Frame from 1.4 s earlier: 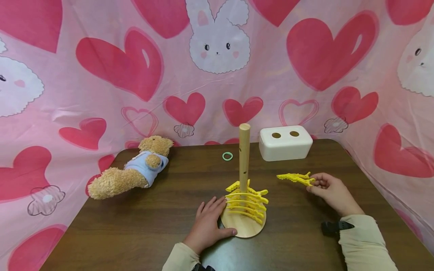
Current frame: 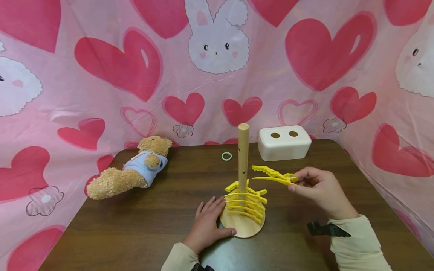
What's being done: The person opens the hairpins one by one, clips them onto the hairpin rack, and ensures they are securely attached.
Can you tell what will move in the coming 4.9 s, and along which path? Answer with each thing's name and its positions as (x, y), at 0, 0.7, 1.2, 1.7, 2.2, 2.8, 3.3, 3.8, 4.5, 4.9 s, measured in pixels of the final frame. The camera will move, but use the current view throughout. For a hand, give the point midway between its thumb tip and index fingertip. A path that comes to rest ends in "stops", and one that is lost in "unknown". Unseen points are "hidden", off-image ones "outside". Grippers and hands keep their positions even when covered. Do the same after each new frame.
yellow hair clip: (275, 175) (269, 177) (259, 181) (253, 181) (250, 181) (247, 181) stops
right hand: (292, 184) (287, 186) (277, 190) (271, 189) (268, 187) (263, 187) (264, 186) (262, 191) (269, 186) (280, 180)

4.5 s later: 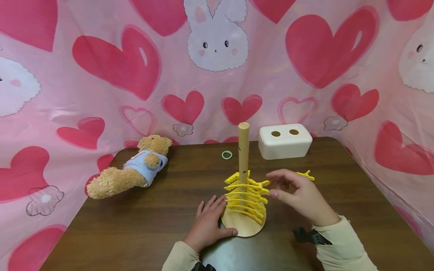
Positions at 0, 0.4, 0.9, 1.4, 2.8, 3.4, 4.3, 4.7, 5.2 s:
yellow hair clip: (300, 174) (300, 174) (300, 174) (294, 177) (291, 173) (286, 173) (275, 190) hidden hidden
right hand: (269, 185) (280, 179) (286, 179) (297, 175) (306, 174) (303, 177) (288, 180) (274, 181) (266, 182)

